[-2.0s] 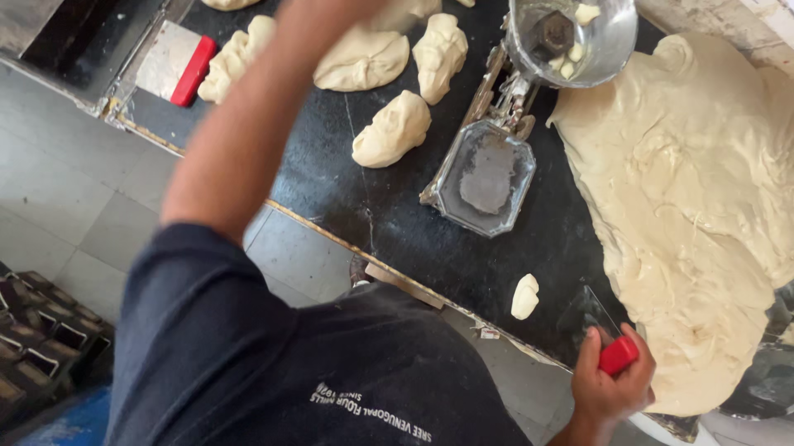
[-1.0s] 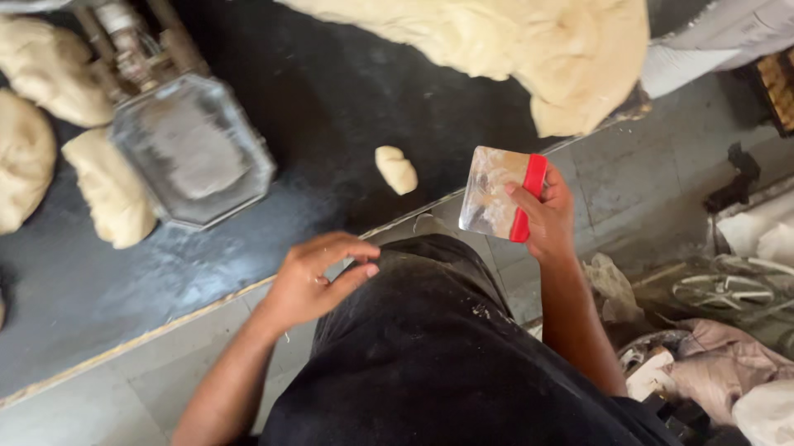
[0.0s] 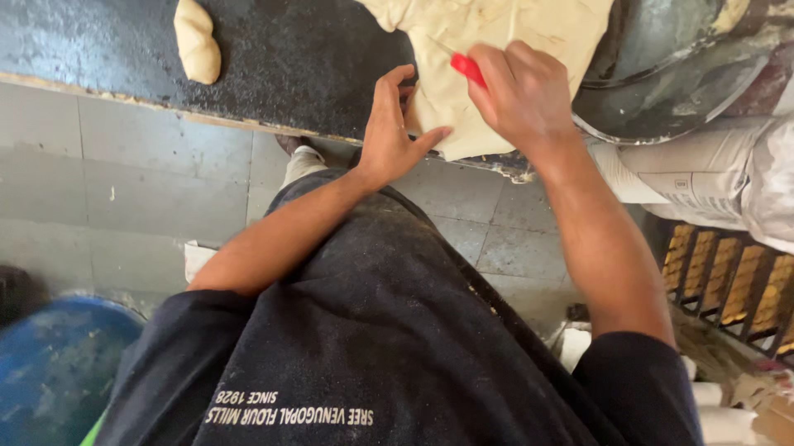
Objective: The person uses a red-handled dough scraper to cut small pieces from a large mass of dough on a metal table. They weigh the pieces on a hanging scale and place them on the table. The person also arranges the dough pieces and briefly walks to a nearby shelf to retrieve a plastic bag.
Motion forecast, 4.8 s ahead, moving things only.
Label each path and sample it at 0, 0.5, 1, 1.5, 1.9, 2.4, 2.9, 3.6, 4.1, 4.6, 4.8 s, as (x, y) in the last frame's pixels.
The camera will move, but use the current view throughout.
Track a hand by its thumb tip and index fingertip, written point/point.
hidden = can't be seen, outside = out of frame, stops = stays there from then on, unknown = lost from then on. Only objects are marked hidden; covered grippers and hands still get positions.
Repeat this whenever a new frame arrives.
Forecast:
red-handled dough scraper: (460, 62) (433, 19) (480, 65) (403, 23) (491, 55) (502, 89) (500, 50) (459, 74) (450, 97) (491, 148) (509, 155)
large mass of dough: (509, 31) (543, 25) (514, 8) (537, 2) outside (525, 22) (575, 29) outside stops
oval dough portion: hidden hidden hidden hidden hidden (454, 107) (446, 106) (417, 106) (208, 71) outside outside
left hand: (446, 135)/(408, 69) (456, 112)/(421, 57) (440, 133)/(398, 55) (436, 122)/(410, 81) (439, 126)/(405, 43) (469, 100)/(459, 65) (453, 102)/(436, 72) (431, 131)/(431, 80) (247, 92)/(187, 9) unknown
right hand: (467, 72)/(477, 60) (439, 37)/(452, 3) (469, 71)/(487, 60) (408, 30)/outside (481, 56)/(502, 39) (500, 85)/(524, 65) (495, 39)/(518, 18) (457, 75)/(477, 49) (450, 80)/(467, 52) (492, 129)/(510, 112) (511, 136)/(530, 118)

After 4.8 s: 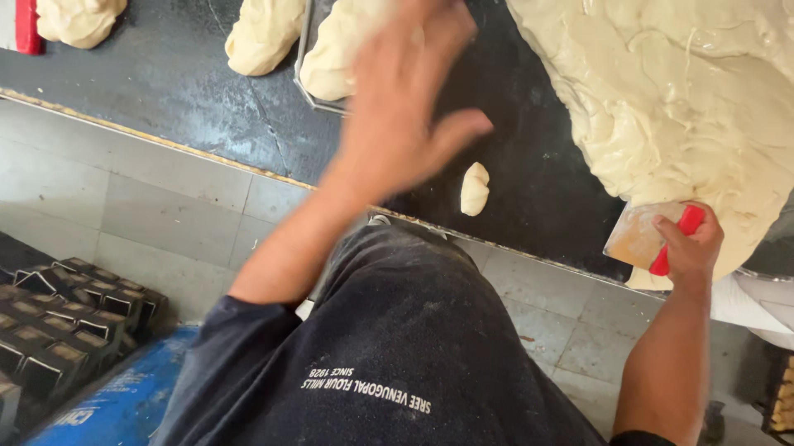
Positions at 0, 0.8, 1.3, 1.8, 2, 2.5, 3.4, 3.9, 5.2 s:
red-handled dough scraper: (653, 235) (650, 235) (564, 164) (550, 132) (549, 135) (540, 136) (600, 162) (565, 151) (575, 128)
small dough scrap: (474, 188) (521, 204) (521, 164) (531, 173) (531, 173) (531, 173) (542, 160) (529, 164) (552, 171)
oval dough portion: (337, 52) (337, 52) (337, 52) (337, 52) (337, 52) (337, 52) (337, 52) (337, 52) (438, 29)
left hand: (466, 129)/(434, 47) (521, 204)/(530, 191) (525, 173)/(531, 156) (510, 138)/(514, 99) (459, 44)/outside (396, 110)/(378, 89) (542, 170)/(555, 148) (533, 169)/(544, 153) (485, 18)/outside
right hand: (656, 219)/(676, 205) (666, 222)/(692, 215) (571, 149)/(596, 129) (563, 104)/(584, 87) (564, 108)/(584, 92) (556, 114)/(572, 102) (608, 163)/(646, 126) (569, 146)/(599, 114) (583, 112)/(613, 82)

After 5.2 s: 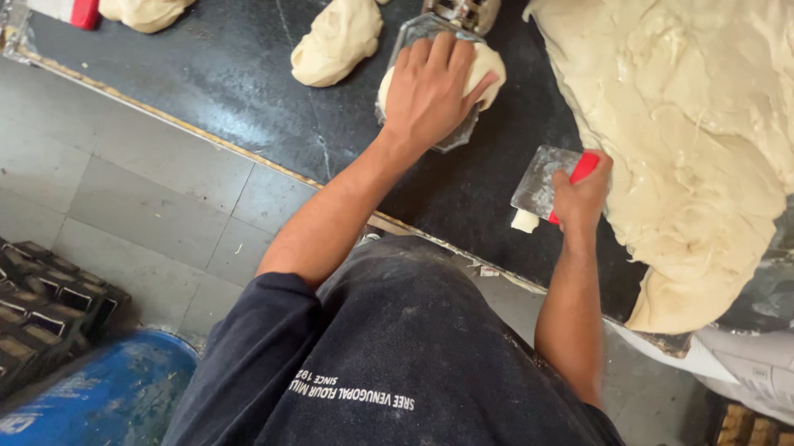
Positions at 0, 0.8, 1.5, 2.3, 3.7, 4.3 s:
red-handled dough scraper: (553, 185) (552, 185) (554, 185) (549, 183) (589, 275) (700, 356)
oval dough portion: (447, 77) (231, 12) (251, 45) (255, 42) (193, 53) (193, 53)
left hand: (492, 75)/(466, 41) (261, 7)/outside (274, 24)/(242, 13) (285, 43)/(244, 18) (562, 266)/(576, 242) (667, 323)/(666, 259)
right hand: (561, 172)/(589, 151) (559, 175)/(587, 155) (559, 174)/(588, 154) (556, 173)/(588, 152) (607, 271)/(620, 251) (711, 356)/(729, 340)

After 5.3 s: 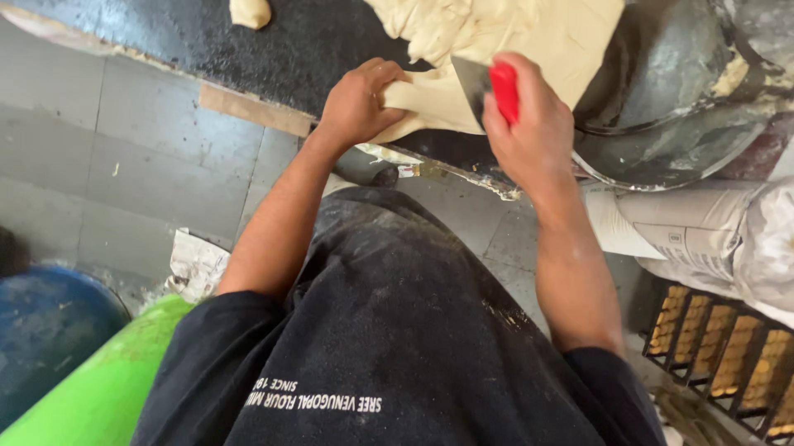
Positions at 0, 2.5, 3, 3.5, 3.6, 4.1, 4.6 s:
red-handled dough scraper: (485, 92) (474, 151) (468, 146) (457, 147) (457, 148) (380, 150) (303, 93)
large mass of dough: (521, 31) outside stops
small dough scrap: (249, 12) (249, 12) (321, 96) (353, 112) (349, 114) (362, 127) (349, 118)
flat folded dough portion: (422, 102) hidden outside stops
right hand: (492, 99)/(507, 64) (510, 141)/(524, 127) (507, 133)/(523, 121) (497, 129)/(515, 117) (498, 129)/(517, 115) (460, 143)/(490, 120) (377, 95)/(396, 70)

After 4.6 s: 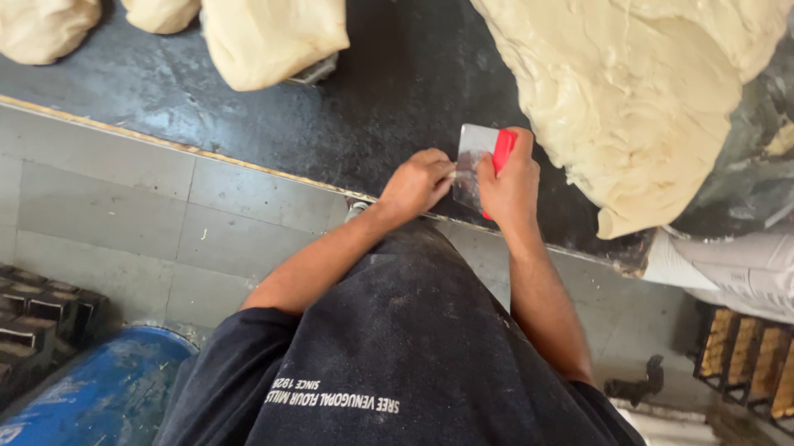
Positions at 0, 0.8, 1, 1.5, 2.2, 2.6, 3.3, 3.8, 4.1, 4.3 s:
red-handled dough scraper: (484, 167) (451, 137) (451, 139) (449, 140) (549, 196) (572, 199) (558, 208) stops
large mass of dough: (627, 87) (627, 87) (627, 87) (627, 87) (627, 87) (627, 87) (667, 127) (710, 146) (793, 156) (771, 150)
flat folded dough portion: (273, 40) (287, 22) (287, 27) (177, 88) (228, 105) (228, 105) hidden hidden hidden hidden
left hand: (451, 180)/(453, 169) (304, 20)/outside outside (168, 47)/(132, 46) (192, 84)/(141, 75) (550, 215)/(553, 181) (592, 265)/(621, 237) (609, 252)/(637, 239) (624, 228)/(655, 221) (590, 234)/(623, 225)
right hand: (485, 154)/(506, 132) (471, 113)/(491, 92) (472, 115)/(494, 96) (467, 125)/(490, 107) (526, 187)/(536, 174) (589, 214)/(592, 198) (666, 169)/(639, 169) (675, 193)/(674, 182) (714, 228)/(698, 199) (662, 231)/(661, 204)

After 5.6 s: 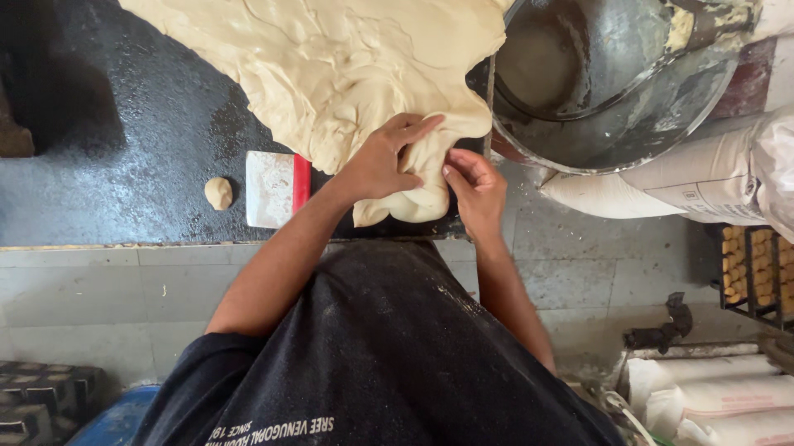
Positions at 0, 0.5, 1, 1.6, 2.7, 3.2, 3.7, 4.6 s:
large mass of dough: (354, 68) (352, 69) (350, 63) (293, 18) (304, 27) (338, 42) (352, 46) (347, 43)
left hand: (416, 186)/(442, 116) (418, 187)/(443, 119) (415, 187)/(440, 128) (398, 188)/(413, 147) outside unknown
right hand: (446, 169)/(451, 151) (444, 152)/(446, 146) (512, 178)/(509, 173) (503, 145)/(505, 134) outside outside outside outside

